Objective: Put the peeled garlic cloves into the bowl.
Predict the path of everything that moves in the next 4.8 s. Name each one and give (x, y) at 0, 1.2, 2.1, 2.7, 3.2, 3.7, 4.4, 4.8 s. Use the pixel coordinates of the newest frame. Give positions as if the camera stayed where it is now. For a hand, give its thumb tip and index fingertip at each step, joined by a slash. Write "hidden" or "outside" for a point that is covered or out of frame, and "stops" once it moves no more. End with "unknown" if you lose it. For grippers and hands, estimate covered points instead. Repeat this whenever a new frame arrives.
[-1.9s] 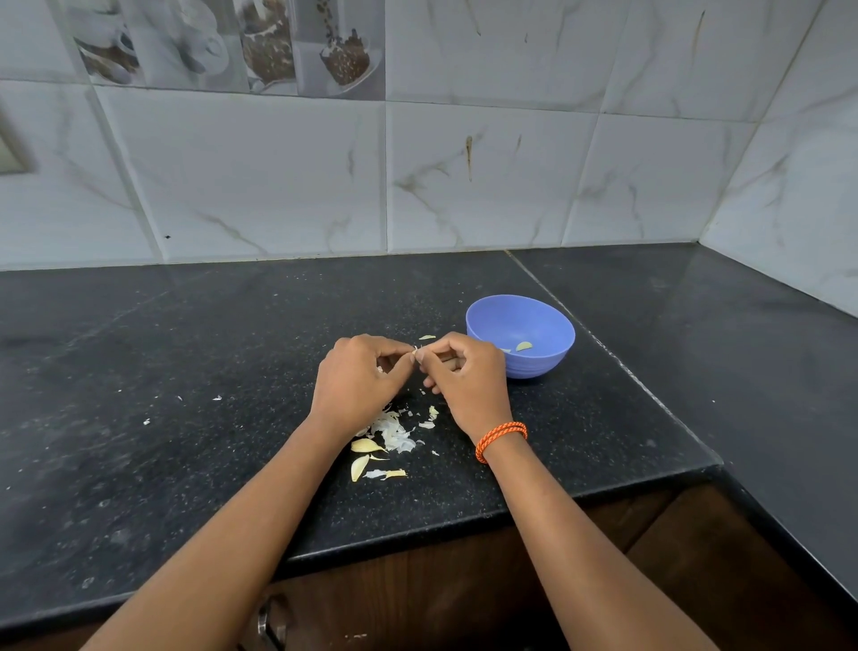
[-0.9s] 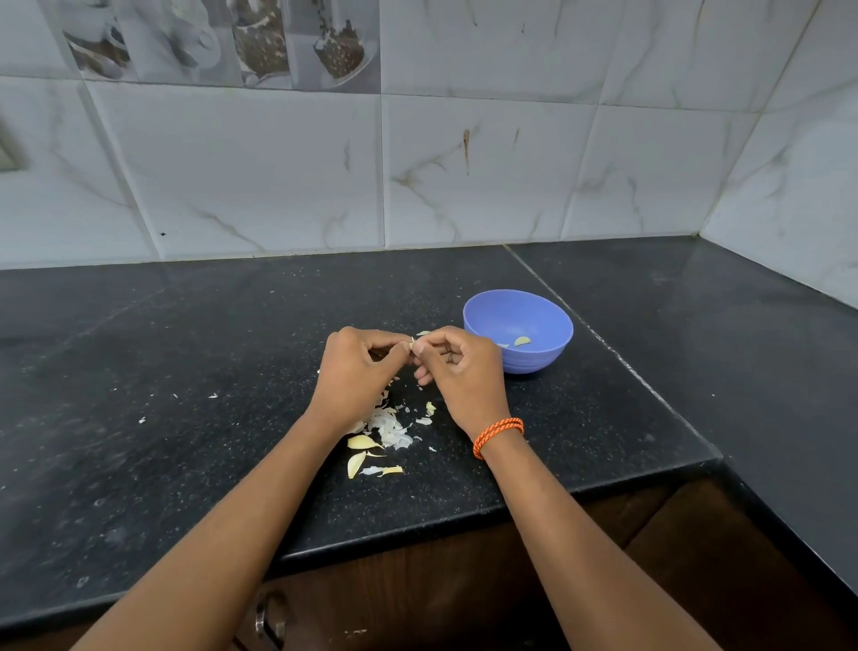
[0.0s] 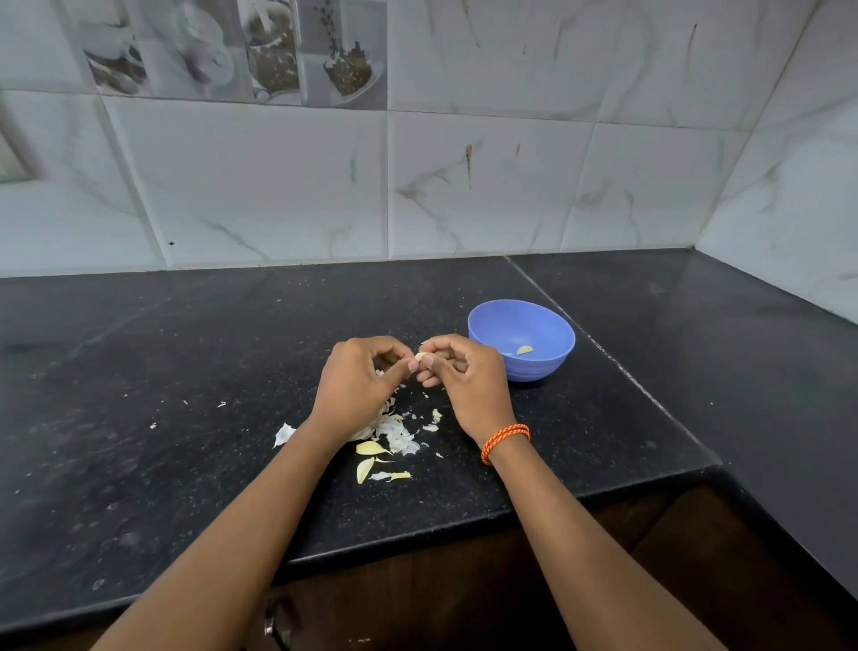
small pale garlic clove: (420, 357) (402, 362) (412, 357) stops
left hand: (414, 360)/(415, 365) (394, 347)/(405, 348) (415, 362)/(417, 357) (405, 357)/(411, 358) (406, 354)/(411, 352) (408, 359)/(415, 361) (406, 354)/(411, 349) (407, 353)/(414, 350)
right hand: (431, 356)/(425, 353) (407, 364)/(410, 361) (425, 355)/(419, 350) (425, 356)/(415, 373) (420, 350)/(412, 352) (429, 360)/(417, 377) (435, 348)/(420, 344) (428, 351)/(422, 349)

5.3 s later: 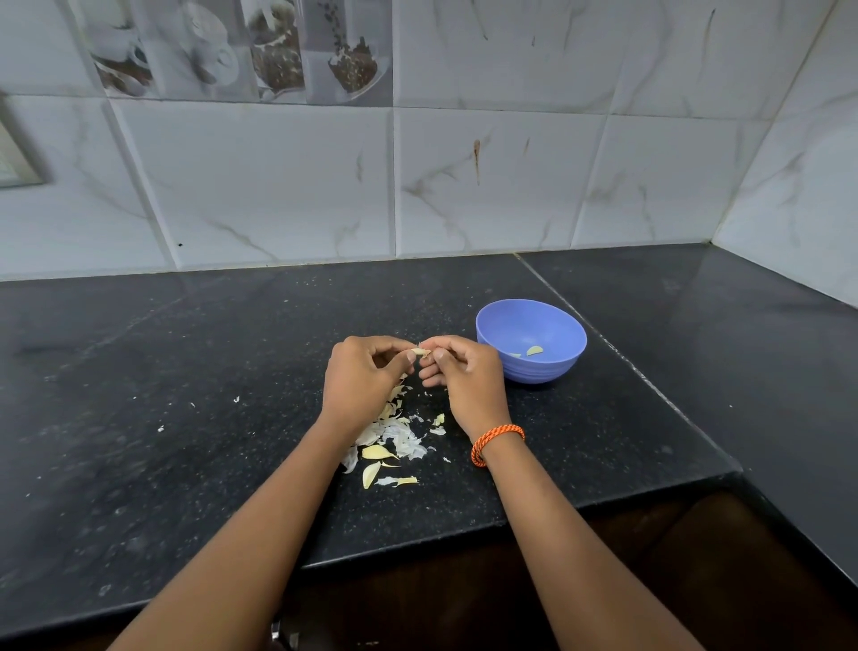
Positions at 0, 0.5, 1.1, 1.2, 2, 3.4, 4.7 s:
right hand: (444, 352)/(424, 349) (431, 351)/(423, 341) (435, 353)/(418, 349) (435, 352)/(418, 349) (432, 352)/(429, 350) (433, 348)/(424, 349) (421, 355)/(415, 356)

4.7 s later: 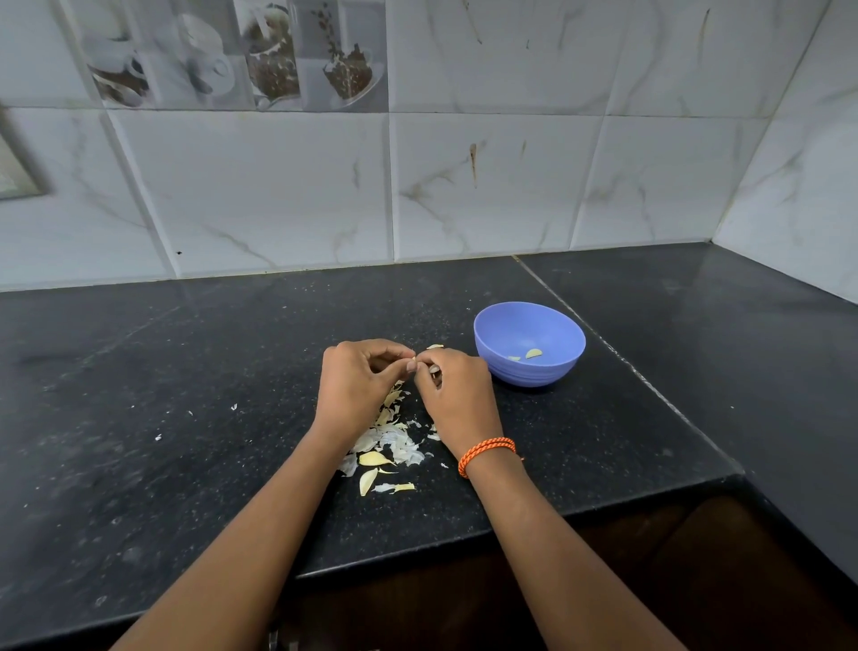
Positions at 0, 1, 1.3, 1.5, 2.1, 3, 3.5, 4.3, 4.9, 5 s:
small pale garlic clove: (414, 361) (404, 354) (399, 351) (399, 350) (409, 353) (419, 360) stops
left hand: (412, 362)/(413, 356) (403, 353)/(402, 347) (393, 347)/(393, 344) (394, 347)/(395, 344) (403, 352)/(402, 345) (419, 364)/(415, 355) (419, 372)/(418, 362) (417, 370)/(422, 362) (416, 363)/(416, 357) (415, 359)/(413, 349)
right hand: (418, 360)/(412, 361) (428, 356)/(418, 354) (508, 304)/(484, 305) (533, 318)/(505, 314) (426, 352)/(421, 353) (424, 360)/(426, 363) (420, 368)/(430, 374) (419, 366)/(429, 375) (426, 363)/(427, 371) (429, 359)/(423, 366)

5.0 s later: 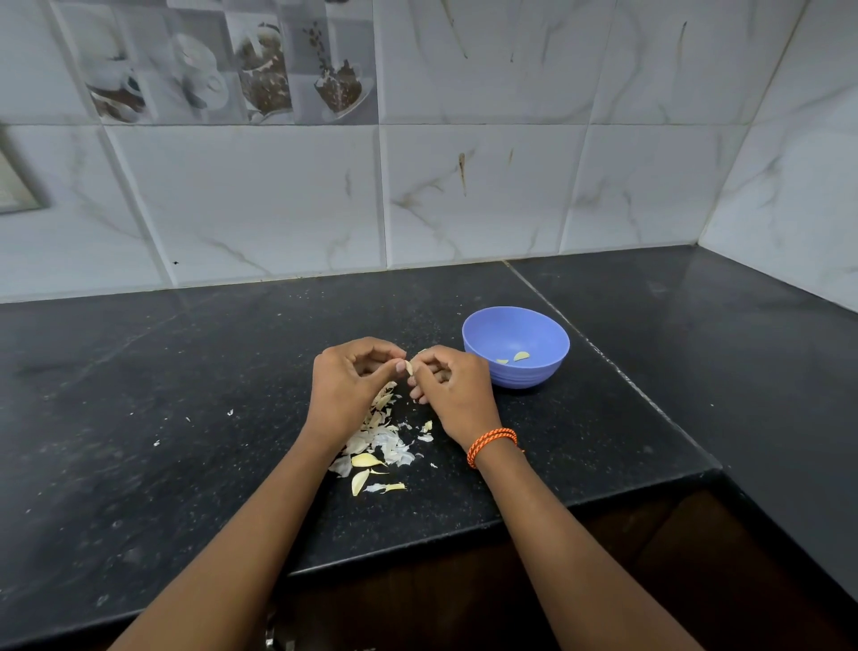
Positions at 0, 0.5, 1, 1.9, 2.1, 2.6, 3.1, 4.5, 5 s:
right hand: (418, 363)/(413, 370) (416, 365)/(416, 369) (405, 359)/(411, 361) (419, 358)/(419, 362) (420, 354)/(418, 362) (440, 344)/(430, 368) (415, 356)/(418, 358) (428, 354)/(417, 357) (419, 357)/(416, 355)

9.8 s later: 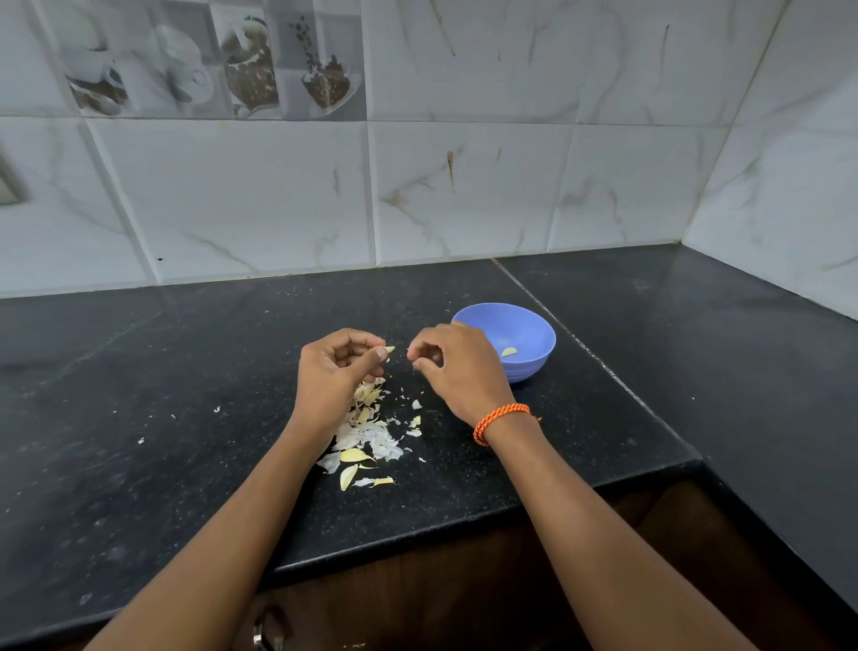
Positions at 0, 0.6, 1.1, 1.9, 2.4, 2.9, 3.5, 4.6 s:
small pale garlic clove: (389, 349) (411, 332) hidden hidden hidden hidden hidden hidden
left hand: (381, 350)/(380, 347) (386, 350)/(383, 350) (362, 342)/(367, 346) (320, 370)/(339, 364) (328, 370)/(341, 348) (359, 346)/(359, 328) (321, 341)/(333, 335) (379, 364)/(391, 355)
right hand: (416, 356)/(410, 357) (420, 334)/(416, 333) (508, 326)/(491, 330) (353, 391)/(348, 383) (363, 373)/(359, 382) (361, 365)/(358, 352) (348, 371)/(334, 374) (405, 338)/(391, 337)

